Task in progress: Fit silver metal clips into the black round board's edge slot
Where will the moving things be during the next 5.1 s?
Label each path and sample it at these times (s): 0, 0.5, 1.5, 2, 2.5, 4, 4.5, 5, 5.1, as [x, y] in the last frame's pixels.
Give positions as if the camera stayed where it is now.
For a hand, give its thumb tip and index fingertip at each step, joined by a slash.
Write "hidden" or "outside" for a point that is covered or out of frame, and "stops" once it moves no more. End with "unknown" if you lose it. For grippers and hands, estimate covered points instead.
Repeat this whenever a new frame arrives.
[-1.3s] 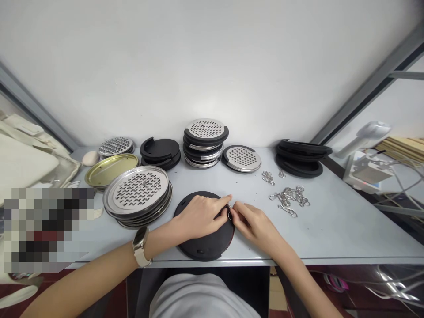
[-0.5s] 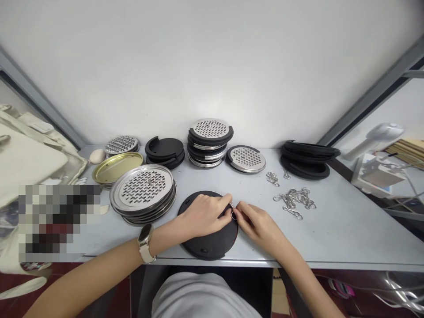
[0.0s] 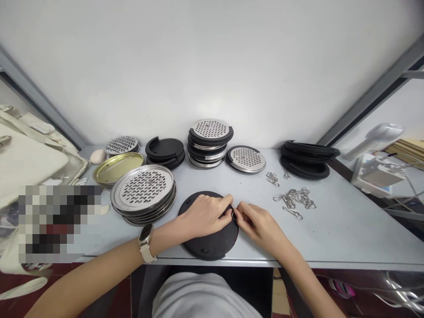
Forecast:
silver metal clip: [234, 213] [236, 212] [233, 202] [228, 208] [234, 209] [235, 200] [237, 205] [232, 207] [232, 206]
left hand: [231, 210]/[227, 209] [229, 205]/[224, 201] [241, 281]/[236, 226] [244, 265]/[236, 228] [243, 259]/[236, 227] [241, 259]/[238, 229] stops
right hand: [237, 214]/[244, 224] [240, 212]/[244, 222] [240, 207]/[240, 215] [236, 214]/[241, 223] [240, 217]/[243, 224] [241, 203]/[241, 211] [243, 203]/[241, 209] [236, 212]/[239, 216] [235, 213]/[238, 217]

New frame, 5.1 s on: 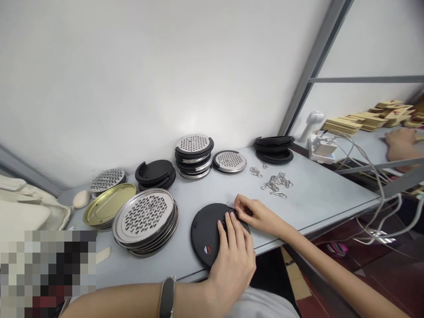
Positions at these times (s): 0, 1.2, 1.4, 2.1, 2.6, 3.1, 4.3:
right hand: [236, 211]/[239, 213] [236, 209]/[241, 215] [235, 208]/[239, 215] [236, 208]/[227, 206] [237, 207]/[226, 204] [238, 207]/[228, 205] [238, 206]/[231, 208]

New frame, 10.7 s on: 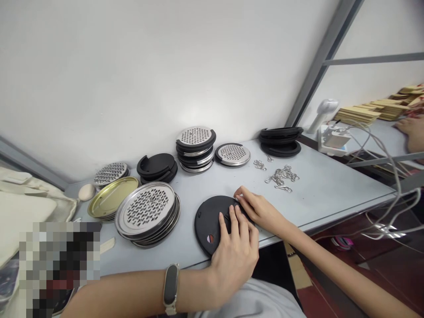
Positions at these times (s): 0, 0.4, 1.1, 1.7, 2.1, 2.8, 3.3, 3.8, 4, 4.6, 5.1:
black round board: [225, 227] [224, 227] [224, 227] [225, 227] [223, 226] [220, 215] stops
silver metal clip: [238, 196] [239, 196] [239, 196] [241, 195] [241, 193] [241, 191] [230, 188] stops
left hand: [252, 242]/[249, 219] [252, 242]/[248, 220] [253, 242]/[248, 220] [254, 244]/[247, 219] [254, 240]/[247, 216] [254, 231]/[241, 204] [253, 231]/[241, 205] [248, 229]/[242, 206] stops
right hand: [239, 197]/[238, 201] [239, 197]/[238, 201] [241, 197]/[238, 200] [242, 195]/[241, 200] [242, 195]/[240, 199] [242, 191]/[244, 197] [229, 187]/[238, 195] stops

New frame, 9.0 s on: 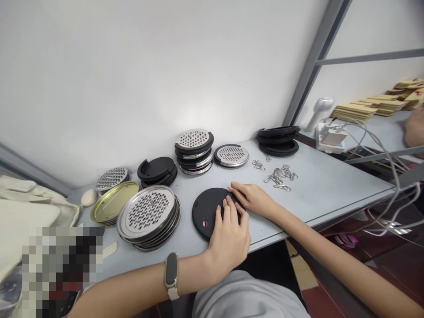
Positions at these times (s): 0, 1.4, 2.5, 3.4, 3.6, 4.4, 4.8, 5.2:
right hand: [232, 190]/[234, 196] [231, 189]/[240, 198] [231, 191]/[240, 199] [232, 193]/[239, 201] [233, 193]/[240, 201] [234, 192]/[238, 198] [235, 193]/[241, 199] [235, 193]/[242, 200]

